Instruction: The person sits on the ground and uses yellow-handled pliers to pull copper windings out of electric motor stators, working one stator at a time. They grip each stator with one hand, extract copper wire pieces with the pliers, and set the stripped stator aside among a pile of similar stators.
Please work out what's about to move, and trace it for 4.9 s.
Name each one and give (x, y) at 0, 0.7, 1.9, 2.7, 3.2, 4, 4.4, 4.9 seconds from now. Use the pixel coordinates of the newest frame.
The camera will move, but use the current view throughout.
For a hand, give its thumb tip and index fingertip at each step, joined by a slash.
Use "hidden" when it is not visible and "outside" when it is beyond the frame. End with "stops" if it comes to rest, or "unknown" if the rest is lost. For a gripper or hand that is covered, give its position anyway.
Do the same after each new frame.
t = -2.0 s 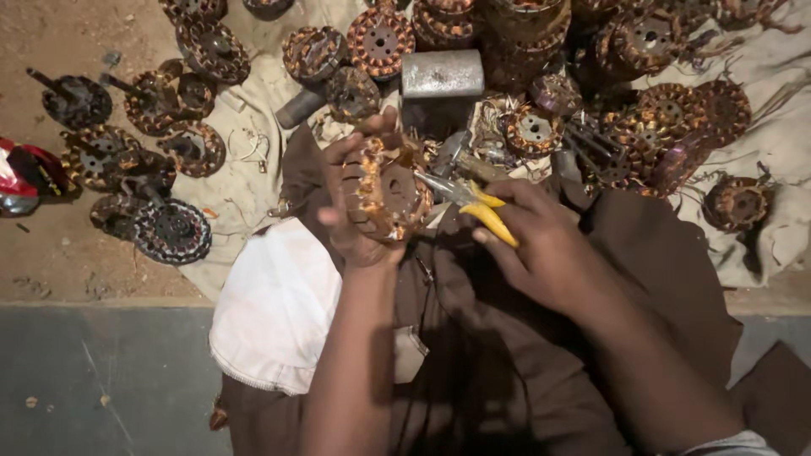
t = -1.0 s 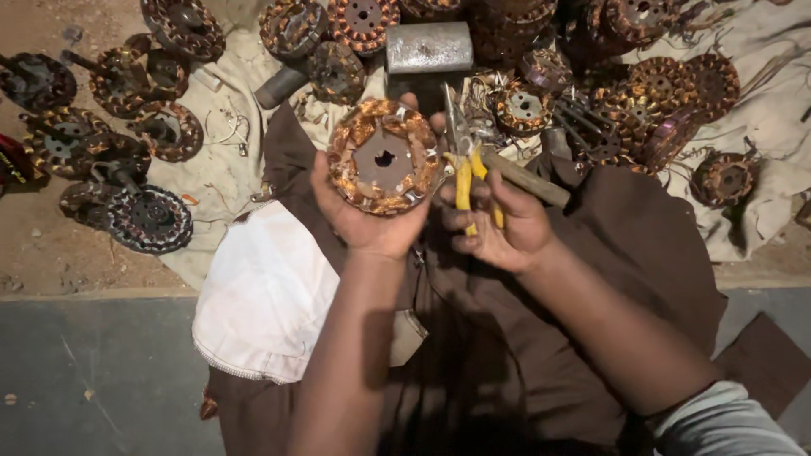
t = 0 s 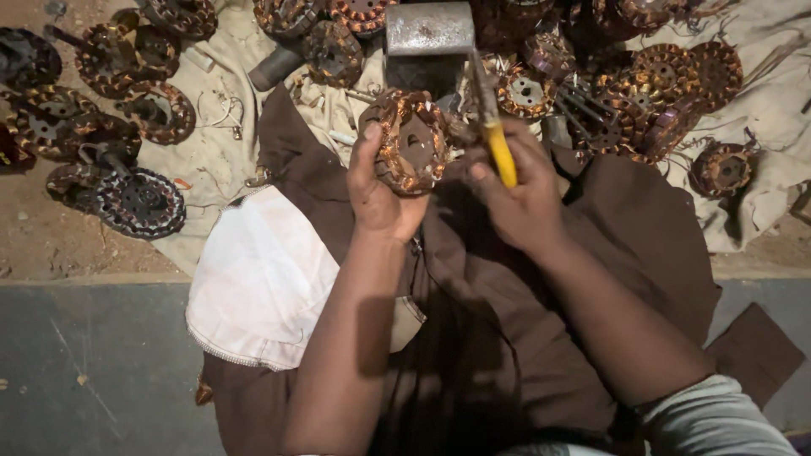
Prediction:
copper-wound motor stator: (405, 142) (411, 144) (380, 135) (398, 140) (395, 137) (467, 165) (443, 149) (389, 127)
yellow-handled pliers: (492, 124) (473, 137) (460, 145) (526, 103) (453, 160) (545, 96) (541, 94) (469, 129)
left hand: (371, 126)/(406, 95) (402, 133)/(399, 91) (385, 148)/(345, 79) (344, 139)/(387, 82) (357, 142)/(363, 86) (398, 136)/(447, 90) (378, 122)/(432, 93) (346, 124)/(354, 78)
right hand: (472, 169)/(478, 145) (468, 176)/(487, 147) (470, 183)/(474, 157) (525, 125)/(506, 131) (469, 191)/(448, 185) (506, 150)/(514, 127) (533, 124)/(518, 116) (471, 166)/(481, 133)

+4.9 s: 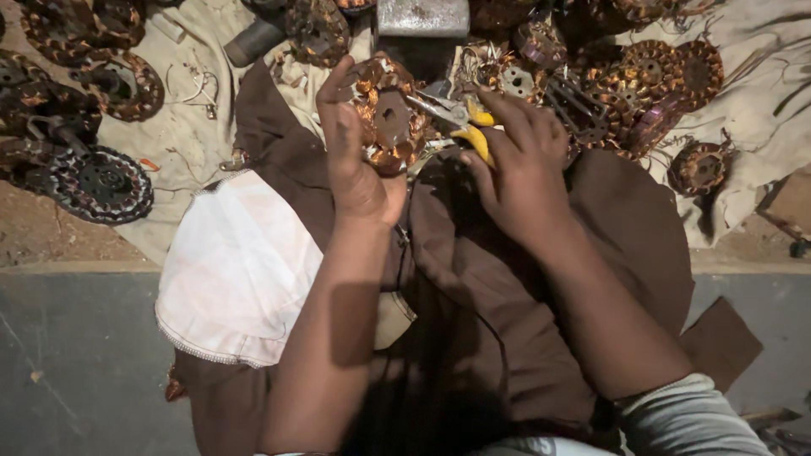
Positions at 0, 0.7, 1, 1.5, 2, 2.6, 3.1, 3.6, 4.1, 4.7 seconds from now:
copper-wound motor stator: (384, 117) (384, 118) (374, 117) (372, 118) (380, 113) (392, 123) (409, 129) (407, 132) (401, 125) (454, 137)
yellow-handled pliers: (465, 122) (460, 132) (466, 125) (448, 137) (496, 110) (463, 139) (467, 127) (470, 121) (493, 108) (492, 111)
left hand: (339, 111)/(347, 63) (357, 110)/(337, 70) (352, 107)/(330, 72) (371, 107)/(329, 74) (371, 122)/(358, 66) (386, 135)/(355, 65) (384, 129)/(389, 65) (400, 131)/(391, 70) (384, 129)/(385, 63) (440, 137)/(441, 91)
right hand: (466, 160)/(477, 125) (453, 171)/(471, 142) (479, 165)/(480, 128) (448, 172)/(463, 149) (489, 142)/(490, 121) (463, 172)/(475, 147) (481, 163)/(485, 125) (481, 164)/(486, 125) (479, 140)/(468, 135) (462, 156)/(455, 120)

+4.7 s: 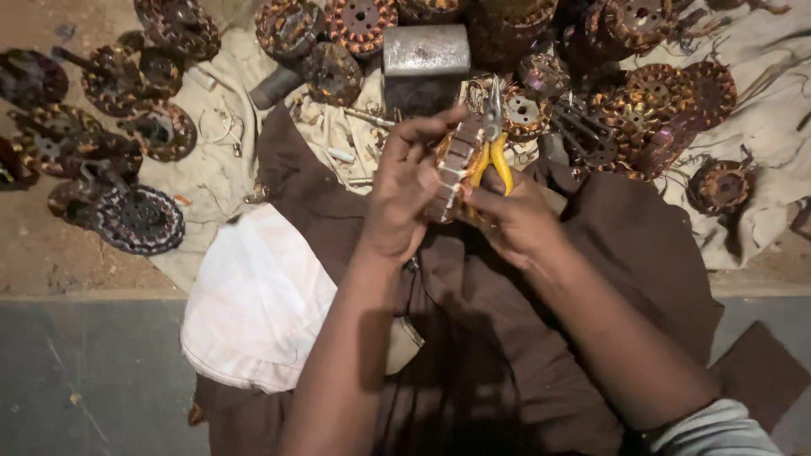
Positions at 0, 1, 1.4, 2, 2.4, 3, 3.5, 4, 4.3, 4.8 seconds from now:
copper-wound motor stator: (454, 168) (374, 144) (384, 149) (387, 154) (380, 150) (382, 144) (380, 143) (382, 154) (393, 158) (387, 155)
yellow-handled pliers: (492, 142) (462, 146) (458, 157) (460, 157) (455, 186) (452, 181) (457, 180) (471, 172) (475, 148) (463, 185)
left hand: (435, 171)/(438, 128) (355, 138)/(341, 90) (396, 144)/(356, 97) (368, 156)/(355, 95) (375, 163)/(357, 94) (399, 171)/(367, 96) (395, 168)/(363, 96) (355, 164)/(355, 95) (365, 162)/(368, 96) (367, 168)/(365, 96)
right hand: (465, 186)/(458, 152) (484, 197)/(479, 152) (472, 202)/(477, 170) (461, 194)/(446, 184) (484, 206)/(459, 219) (477, 204)/(453, 213) (473, 202)/(453, 216) (468, 197)/(474, 205) (465, 174)/(459, 182) (491, 203)/(473, 224)

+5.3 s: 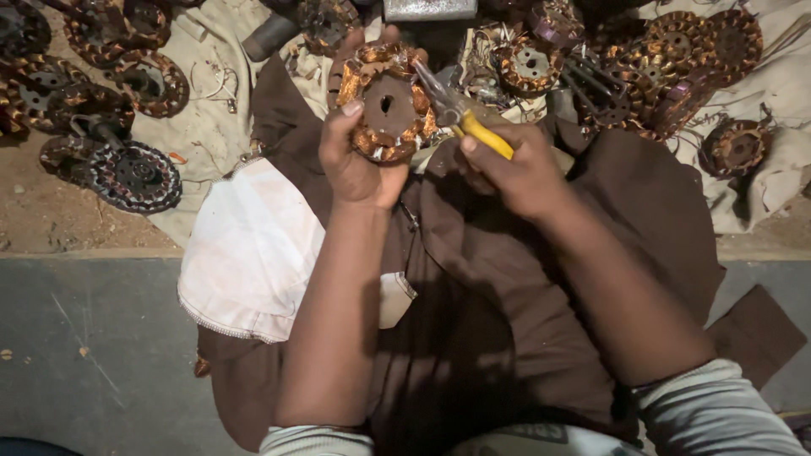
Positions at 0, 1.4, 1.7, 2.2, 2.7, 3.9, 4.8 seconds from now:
copper-wound motor stator: (384, 103) (383, 99) (382, 99) (385, 98) (400, 93) (361, 100) (336, 101)
yellow-handled pliers: (464, 119) (462, 102) (464, 103) (456, 121) (460, 129) (454, 152) (415, 165)
left hand: (356, 111)/(361, 37) (365, 98)/(352, 38) (363, 100)/(352, 38) (382, 104)/(357, 42) (417, 120)/(386, 41) (272, 91)/(324, 33) (265, 101)/(293, 44)
right hand: (468, 142)/(470, 162) (474, 146)/(480, 118) (468, 144)/(461, 130) (469, 160)/(460, 155) (480, 156)/(467, 162) (484, 182)/(466, 182) (419, 194)/(416, 181)

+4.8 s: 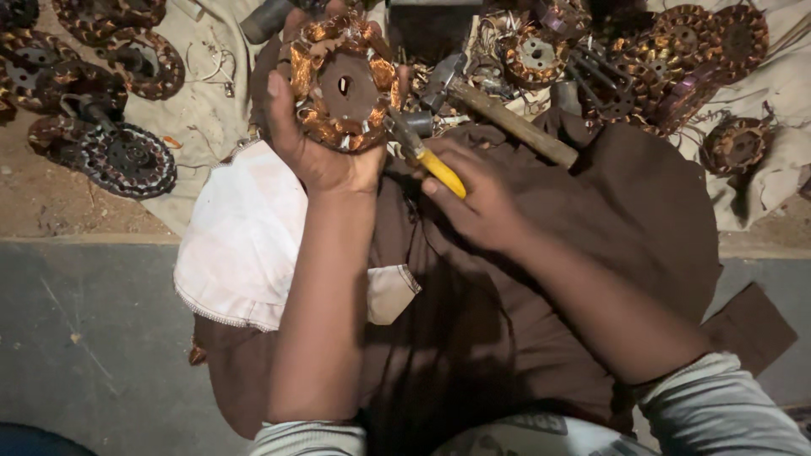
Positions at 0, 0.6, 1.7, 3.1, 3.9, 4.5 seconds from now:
copper-wound motor stator: (343, 85) (379, 66) (376, 74) (410, 86) (426, 104) (421, 101)
yellow-handled pliers: (421, 153) (456, 147) (468, 85) (484, 74) (499, 79) (493, 77)
left hand: (271, 83)/(300, 25) (307, 48)/(340, 18) (302, 59)/(338, 6) (365, 66)/(374, 21) (411, 80)/(411, 32) (403, 77)/(403, 23)
right hand: (424, 183)/(421, 170) (486, 158)/(466, 181) (481, 141)/(479, 88) (496, 124)/(502, 83) (488, 107)/(486, 97) (510, 125)/(507, 83)

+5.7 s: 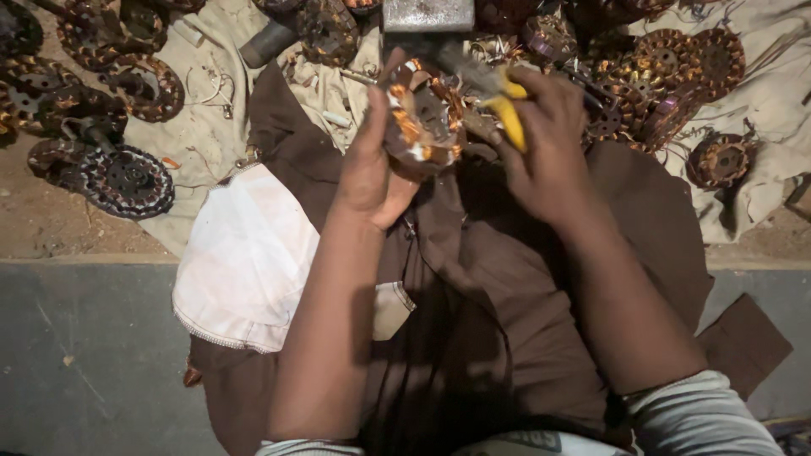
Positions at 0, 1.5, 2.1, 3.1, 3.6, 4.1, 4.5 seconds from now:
copper-wound motor stator: (419, 117) (403, 116) (398, 116) (397, 119) (394, 112) (399, 106) (402, 118)
yellow-handled pliers: (498, 91) (474, 107) (474, 109) (475, 108) (466, 125) (500, 87) (475, 105)
left hand: (368, 92)/(403, 50) (360, 94)/(384, 51) (361, 95)/(380, 54) (363, 97)/(376, 46) (359, 106)/(383, 40) (394, 136)/(382, 48) (348, 88)/(385, 54)
right hand: (502, 146)/(503, 110) (483, 147)/(487, 108) (490, 151)/(491, 114) (486, 155)/(486, 115) (469, 140)/(460, 166) (495, 137)/(500, 93) (496, 147)/(485, 106)

